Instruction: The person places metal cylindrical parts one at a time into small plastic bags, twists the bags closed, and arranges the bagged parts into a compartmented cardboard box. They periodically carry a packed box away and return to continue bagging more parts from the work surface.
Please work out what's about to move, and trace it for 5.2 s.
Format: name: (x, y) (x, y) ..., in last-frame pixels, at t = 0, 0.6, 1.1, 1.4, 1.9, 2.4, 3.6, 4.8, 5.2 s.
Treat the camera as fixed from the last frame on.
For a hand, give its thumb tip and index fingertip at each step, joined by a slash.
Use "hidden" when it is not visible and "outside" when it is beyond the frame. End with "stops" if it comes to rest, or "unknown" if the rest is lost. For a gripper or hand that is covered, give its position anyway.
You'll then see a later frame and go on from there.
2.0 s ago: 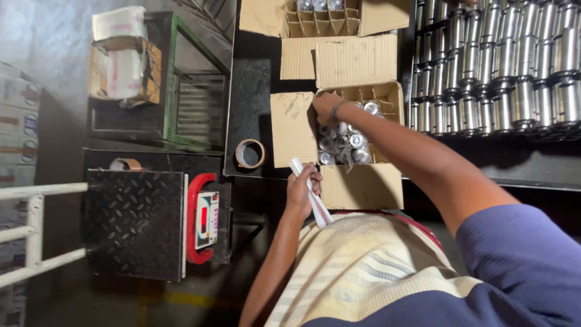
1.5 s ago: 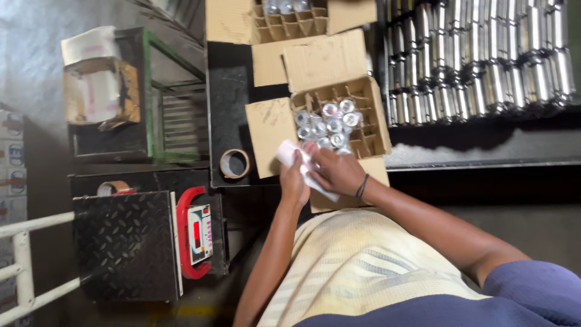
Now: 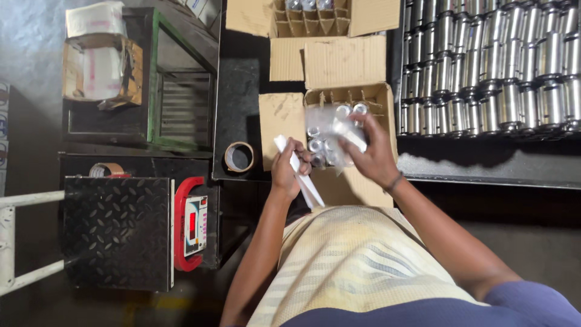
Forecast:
bunch of small plastic bags: (298, 171) (335, 173) (325, 141) (337, 141) (309, 174) (300, 189) (335, 171) (323, 157) (298, 185)
metal cylinder with plastic bag: (350, 135) (314, 102) stops
metal cylinder with plastic bag: hidden hidden hidden (414, 126) (348, 138) (326, 113) (332, 118) stops
metal cylinder with plastic bag: hidden hidden hidden hidden hidden hidden hidden (349, 153) (328, 99)
left hand: (296, 141)/(301, 147) (329, 147)/(332, 139) (341, 144)/(331, 141) (352, 142)/(341, 146) (306, 139)/(311, 146) (299, 157)/(302, 163) (323, 147)/(329, 140) (332, 137)/(336, 141) (300, 155)/(303, 161)
right hand: (341, 133)/(345, 118) (346, 145)/(349, 148) (412, 141)/(433, 129) (424, 134)/(415, 141) (341, 146)/(344, 128) (333, 115)/(330, 109) (345, 149)/(350, 147) (356, 149)/(348, 139) (323, 95)/(326, 88)

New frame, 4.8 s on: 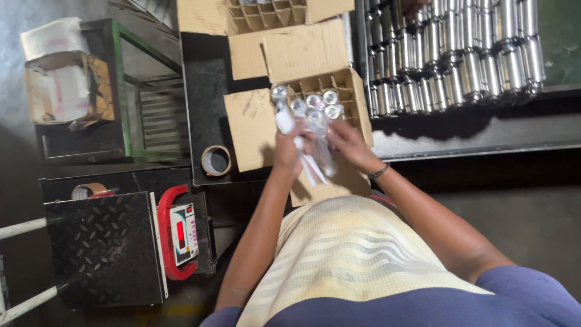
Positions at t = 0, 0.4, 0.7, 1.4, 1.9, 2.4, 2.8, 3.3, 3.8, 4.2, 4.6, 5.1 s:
bunch of small plastic bags: (299, 148) (278, 179) (289, 168) (298, 131) (304, 135) (295, 169) (296, 167) (332, 154) (313, 139) (326, 153) (305, 154) (315, 175)
metal cylinder with plastic bag: (321, 141) (297, 89) (298, 94) stops
metal cylinder with plastic bag: hidden hidden hidden hidden (338, 131) (312, 86) (317, 90) stops
metal cylinder with plastic bag: hidden hidden hidden hidden hidden hidden hidden hidden (385, 108) (353, 156) (362, 144) (339, 151)
left hand: (304, 126)/(309, 130) (277, 149)/(281, 155) (293, 151)/(297, 147) (312, 131)/(304, 135) (318, 131)/(315, 130) (295, 141)/(298, 143) (299, 149)/(299, 142) (342, 142)/(341, 143) (325, 136)/(321, 137) (346, 137)/(348, 142) (316, 124)/(318, 132) (321, 156)/(325, 154)
right hand: (329, 136)/(321, 126) (292, 86)/(294, 77) (309, 92)/(309, 86) (357, 114)/(371, 92) (355, 129)/(348, 126) (320, 89)/(324, 75) (326, 111)/(328, 111) (350, 143)/(346, 126) (393, 116)/(394, 125) (360, 140)/(351, 138) (356, 151)/(353, 134) (348, 153)/(343, 135)

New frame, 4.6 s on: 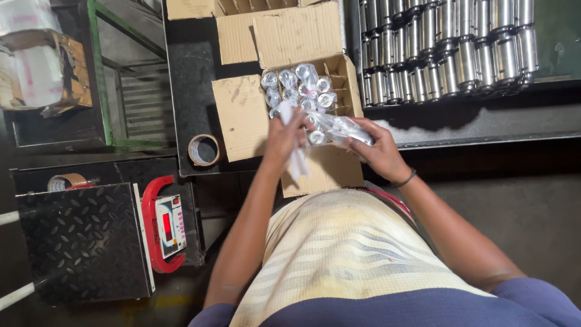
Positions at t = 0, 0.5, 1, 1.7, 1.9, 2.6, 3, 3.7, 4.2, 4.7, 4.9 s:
bunch of small plastic bags: (293, 141) (303, 163) (316, 149) (327, 115) (325, 118) (328, 140) (292, 166) (294, 160) (311, 151) (325, 145) (310, 124)
metal cylinder with plastic bag: (350, 131) (329, 140) stops
metal cylinder with plastic bag: hidden hidden hidden hidden hidden (344, 130) (327, 124) (327, 125) hidden hidden hidden
left hand: (304, 109)/(306, 118) (309, 143)/(313, 141) (313, 131)/(318, 123) (340, 119)/(336, 120) (339, 126)/(339, 123) (336, 135)/(342, 129) (294, 139)/(296, 144) (295, 138)/(299, 135) (304, 131)/(307, 123) (341, 131)/(339, 133) (320, 122)/(311, 122)
right hand: (344, 138)/(342, 121) (337, 140)/(332, 122) (333, 134)/(337, 126) (355, 132)/(362, 118) (378, 119)/(388, 86) (351, 141)/(346, 127) (326, 132)/(328, 118) (332, 135)/(330, 132) (333, 125)/(333, 120) (358, 132)/(359, 108) (409, 100)/(437, 87)

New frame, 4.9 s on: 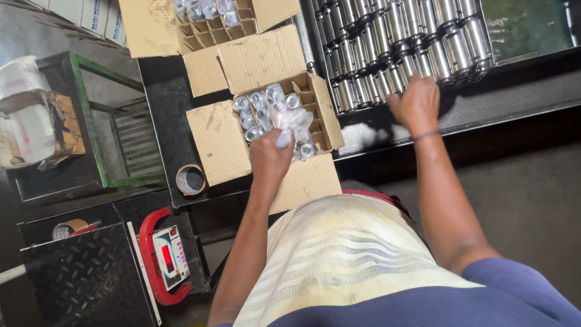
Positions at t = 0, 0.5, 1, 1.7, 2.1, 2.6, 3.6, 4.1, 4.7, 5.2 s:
bunch of small plastic bags: (284, 138) (316, 147) (281, 174) (301, 152) (295, 146) (277, 133) (285, 167) (290, 168) (318, 151) (310, 142)
metal cylinder with plastic bag: (411, 73) (305, 133) (288, 87) stops
metal cylinder with plastic bag: hidden hidden hidden hidden hidden hidden (314, 137) (324, 144) hidden hidden
left hand: (293, 135)/(286, 135) (310, 145)/(315, 134) (273, 146)/(278, 146) (294, 134)/(286, 118) (312, 130)/(310, 132) (288, 133)/(281, 137) (287, 138)/(292, 143) (290, 150)/(291, 144) (314, 147)/(313, 159) (297, 136)/(292, 148)
right hand: (380, 99)/(404, 82) (323, 140)/(317, 131) (298, 101)/(294, 71) (309, 140)/(313, 134) (345, 122)/(345, 125) (341, 78)/(359, 56) (329, 145)/(325, 126) (321, 150)/(317, 138) (323, 150)/(319, 130) (375, 105)/(372, 120)

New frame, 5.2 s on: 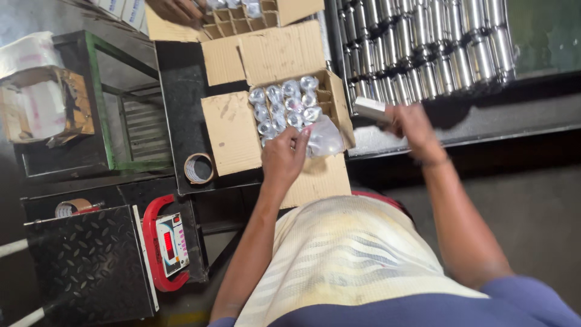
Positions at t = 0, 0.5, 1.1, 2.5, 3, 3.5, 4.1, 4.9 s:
thick bunch of small plastic bags: hidden hidden hidden (54, 108) (64, 103) (1, 84) (325, 166) (333, 188)
metal cylinder with plastic bag: (372, 109) (323, 164) (330, 135) stops
left hand: (307, 131)/(301, 143) (294, 142)/(302, 150) (289, 162)/(296, 167) (67, 99)/(57, 99) (64, 88)/(56, 92) (10, 78)/(10, 78) (316, 194)/(303, 168) (304, 181)/(311, 175)
right hand: (388, 106)/(383, 121) (333, 149)/(326, 153) (339, 118)/(338, 109) (356, 119)/(367, 98) unknown

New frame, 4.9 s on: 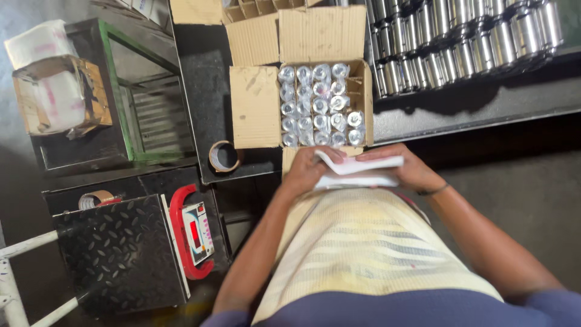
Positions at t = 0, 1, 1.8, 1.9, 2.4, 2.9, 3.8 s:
thick bunch of small plastic bags: (358, 170) (330, 127) (338, 125) (356, 108) (324, 108) (324, 139) (327, 149)
metal cylinder with plastic bag: hidden hidden hidden hidden (439, 7) (354, 142) (354, 100)
left hand: (327, 164)/(335, 157) (345, 102)/(354, 105) (352, 120)/(352, 117) (360, 119)/(357, 115) (336, 109)/(325, 113) (341, 125)/(343, 129) (315, 124)/(316, 117)
right hand: (380, 168)/(367, 159) (328, 133)/(326, 122) (388, 125)/(389, 124) (383, 131)/(387, 115) (428, 24)/(448, 28) (358, 131)/(349, 120) (337, 118)/(341, 118)

